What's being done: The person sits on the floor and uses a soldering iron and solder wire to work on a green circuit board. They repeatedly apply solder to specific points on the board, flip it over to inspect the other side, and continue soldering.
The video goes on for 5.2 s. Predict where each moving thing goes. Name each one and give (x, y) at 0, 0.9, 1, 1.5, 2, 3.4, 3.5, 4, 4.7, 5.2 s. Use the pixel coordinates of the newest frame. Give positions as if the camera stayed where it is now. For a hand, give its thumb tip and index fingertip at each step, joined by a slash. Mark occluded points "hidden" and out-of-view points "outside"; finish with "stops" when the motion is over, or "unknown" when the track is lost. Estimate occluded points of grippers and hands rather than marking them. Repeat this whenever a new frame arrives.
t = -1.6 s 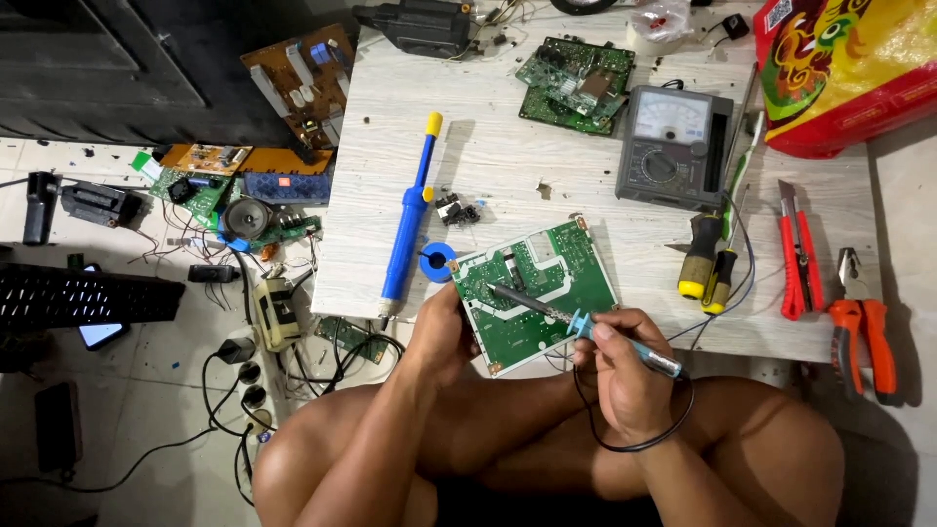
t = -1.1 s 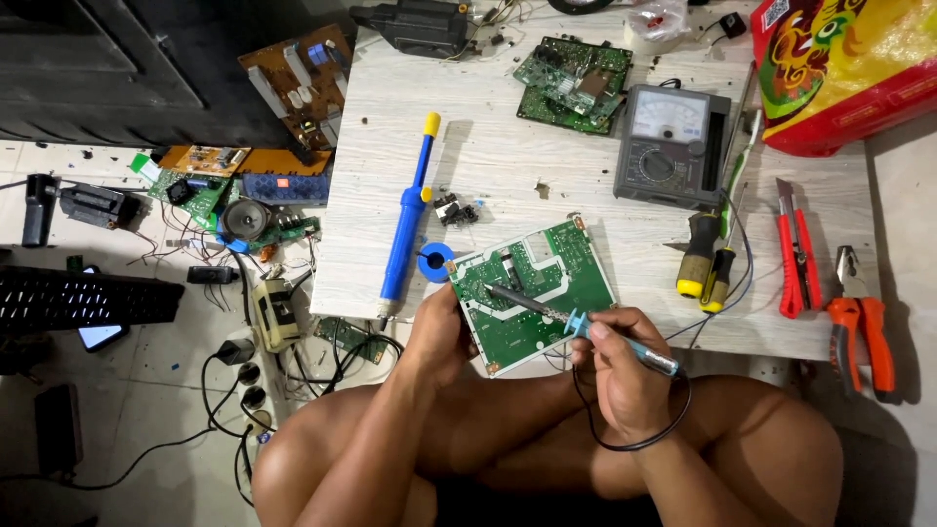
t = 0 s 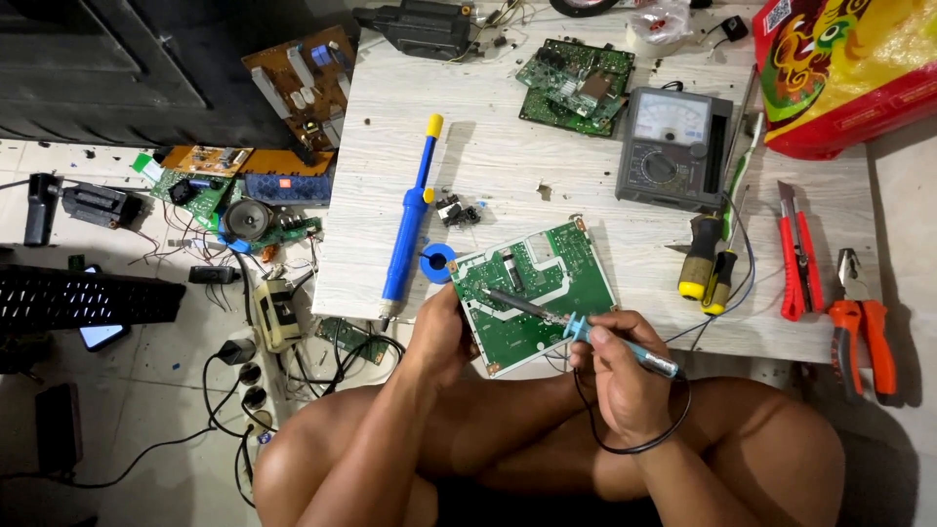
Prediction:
green circuit board with white border: (533, 294) (534, 294) (535, 294) (534, 295) (534, 295) (571, 273) stops
soldering iron with light blue handle: (575, 328) (575, 326) (576, 326) (574, 328) (579, 325) (641, 305) (642, 305) (656, 302) (685, 317) (642, 259)
left hand: (464, 292)/(476, 304) (462, 295)/(477, 303) (462, 296)/(477, 304) (464, 298)/(475, 306) (466, 294)/(479, 303) (459, 279)/(477, 292) (464, 282)/(477, 294) (452, 290)/(465, 302) (413, 297)/(430, 303) (414, 279)/(419, 273)
right hand: (597, 332)/(594, 328) (596, 331)/(594, 325) (596, 331)/(594, 325) (596, 331)/(593, 327) (599, 328)/(598, 325) (670, 306)/(655, 314) (671, 306)/(659, 314) (685, 304)/(665, 322) (720, 333)/(710, 328) (667, 266)/(671, 263)

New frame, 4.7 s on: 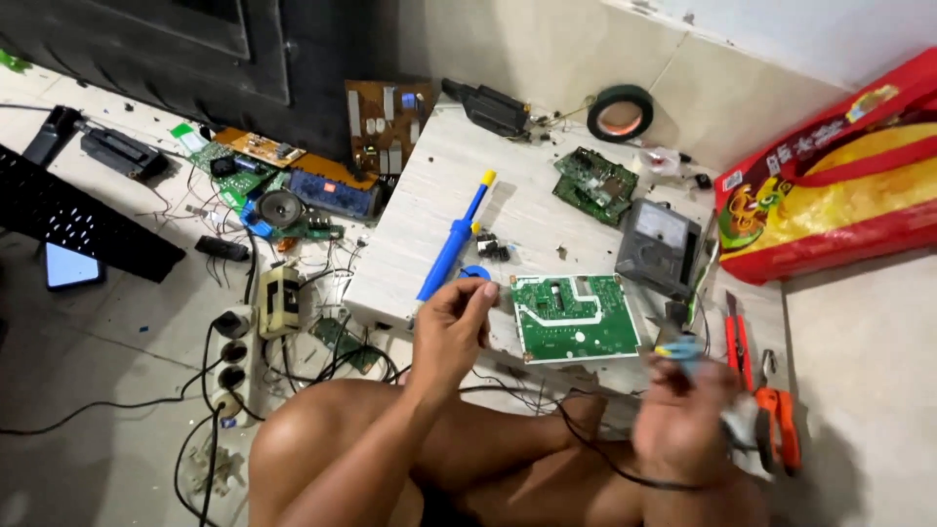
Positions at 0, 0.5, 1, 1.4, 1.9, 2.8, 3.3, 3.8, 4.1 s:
soldering iron with light blue handle: (681, 351) (650, 306) (669, 307) (704, 310) (662, 315) (640, 326) (631, 335) (614, 334) (607, 338)
left hand: (492, 284)/(499, 294) (480, 277)/(480, 276) (525, 246)/(519, 244) (532, 249)/(517, 254) (539, 279)/(569, 250) (526, 272)/(555, 234) (521, 267)/(536, 231) (504, 260)/(520, 233) (492, 267)/(527, 245)
right hand: (707, 365)/(698, 362) (669, 314)/(672, 313) (692, 312)/(689, 318) (716, 329)/(717, 318) (683, 326)/(667, 329) (653, 347)/(664, 326) (635, 361)/(656, 333) (611, 362)/(625, 345) (607, 362)/(614, 351)

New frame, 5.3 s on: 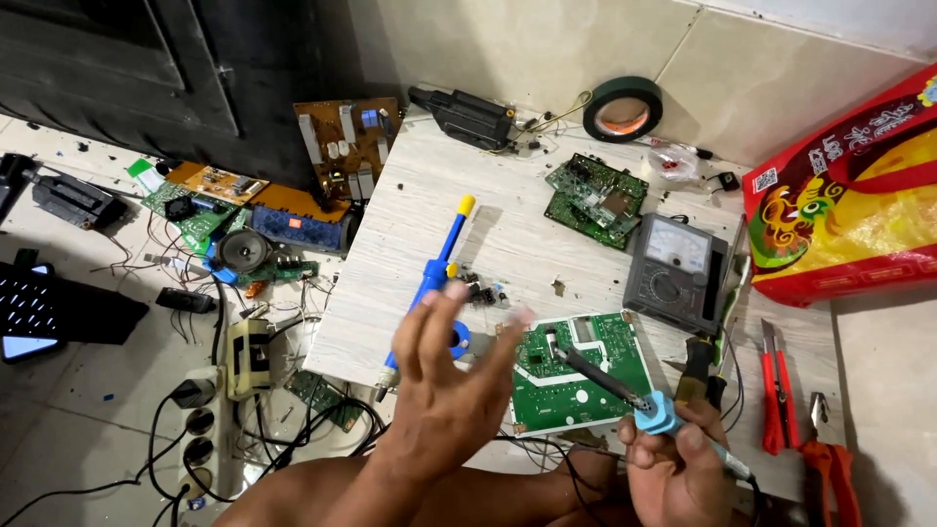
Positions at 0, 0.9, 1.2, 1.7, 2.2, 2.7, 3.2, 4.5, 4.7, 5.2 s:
green circuit board with white border: (580, 373) (580, 373) (580, 373) (580, 373) (580, 373) (580, 373) (580, 373) (635, 415) stops
soldering iron with light blue handle: (657, 414) (671, 425) (674, 412) (682, 407) (686, 408) (687, 413) (703, 370) (805, 361) (813, 363) (829, 369)
left hand: (502, 350)/(528, 322) (500, 348)/(490, 344) (498, 350)/(489, 343) (491, 346)/(486, 344) (490, 345)/(485, 343) (478, 338)/(477, 337) (462, 320)/(450, 327) (559, 424)/(563, 448) (552, 435)/(562, 454) (562, 466)/(567, 469)
right hand: (688, 430)/(680, 409) (697, 452)/(699, 429) (698, 438)/(683, 419) (713, 432)/(680, 434) (713, 431)/(687, 435) (703, 445)/(711, 421) (740, 401)/(725, 395) (845, 417)/(828, 391) (842, 417)/(840, 399) (857, 426)/(858, 409)

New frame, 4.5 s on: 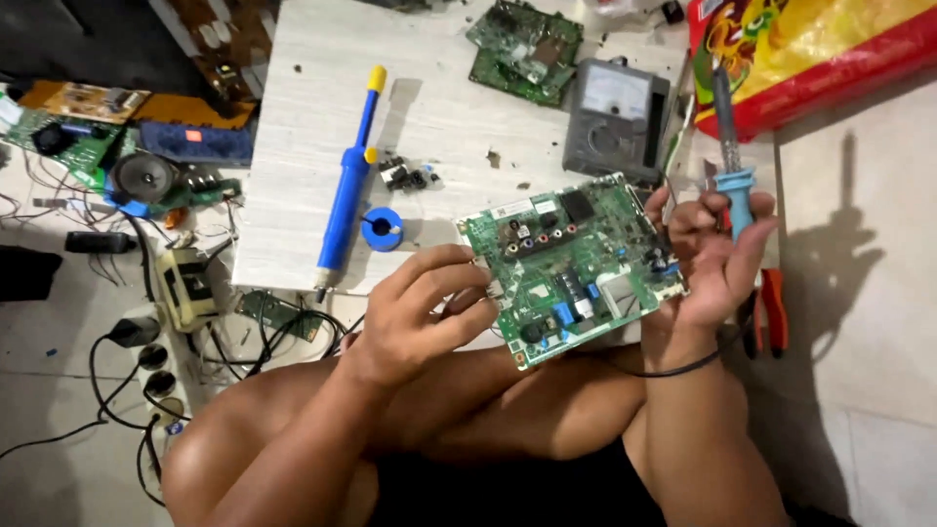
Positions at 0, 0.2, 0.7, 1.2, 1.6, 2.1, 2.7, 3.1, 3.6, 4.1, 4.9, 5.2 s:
soldering iron with light blue handle: (733, 181) (741, 181) (758, 186) (764, 188) (765, 187) (762, 187) (738, 184) (731, 184) (729, 185) (730, 186) (728, 187) (720, 185)
left hand: (481, 283)/(485, 305) (472, 294)/(483, 310) (482, 320)/(489, 323) (480, 329)/(485, 325) (480, 325)/(490, 318) (481, 321)/(497, 309) (484, 322)/(499, 308) (490, 321)/(500, 309) (491, 322)/(512, 303) (491, 326)/(516, 303) (493, 327)/(510, 302) (479, 311)/(494, 300)
right hand: (769, 229)/(755, 208) (766, 230)/(765, 212) (781, 238)/(782, 220) (787, 243)/(788, 223) (791, 242)/(785, 223) (790, 239)/(785, 220) (769, 232)/(764, 215) (764, 231)/(758, 214) (761, 232)/(755, 214) (763, 235)/(756, 217) (765, 233)/(756, 216) (756, 231)/(746, 215)

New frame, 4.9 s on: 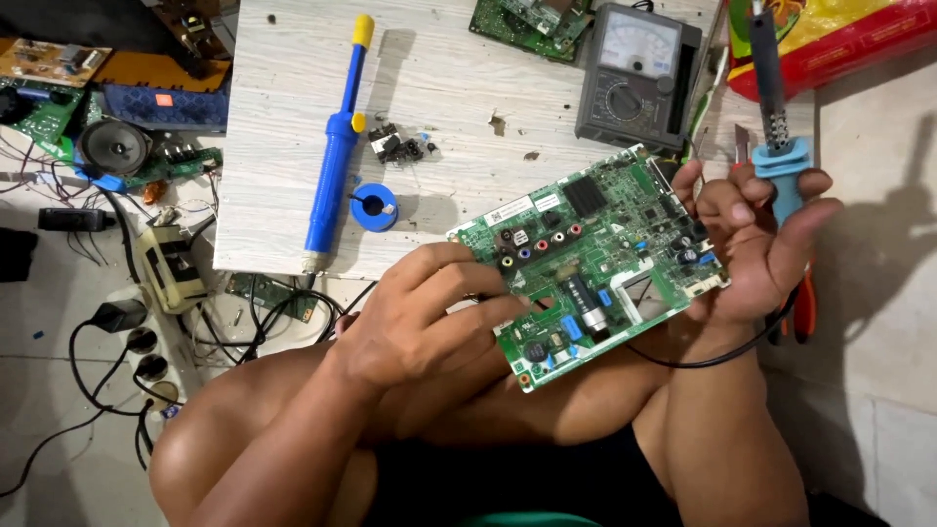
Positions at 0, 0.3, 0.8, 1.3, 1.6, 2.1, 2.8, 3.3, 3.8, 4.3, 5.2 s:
green circuit board with white border: (589, 266) (597, 271) (607, 240) (554, 200) (548, 199) (538, 204) (530, 206) (528, 207) (526, 204) (529, 202) (535, 203)
soldering iron with light blue handle: (780, 158) (772, 157) (776, 154) (777, 153) (771, 153) (754, 159) (739, 169) (733, 171) (732, 172) (728, 170) (737, 170)
left hand: (501, 328)/(520, 299) (485, 311)/(502, 296) (476, 286)/(493, 261) (461, 242)/(460, 247) (462, 240)/(464, 246) (453, 237)/(461, 229) (453, 230)/(426, 262) (450, 230)/(424, 259) (454, 225)/(451, 232) (457, 232)/(462, 223) (474, 239)/(473, 219)
right hand: (820, 214)/(813, 194) (811, 212)/(803, 193) (824, 209)/(808, 186) (817, 214)/(806, 177) (816, 212)/(801, 183) (796, 216)/(778, 192) (781, 225)/(762, 203) (780, 229)/(756, 207) (782, 229)/(761, 206) (774, 228)/(750, 208) (783, 226)/(757, 206)

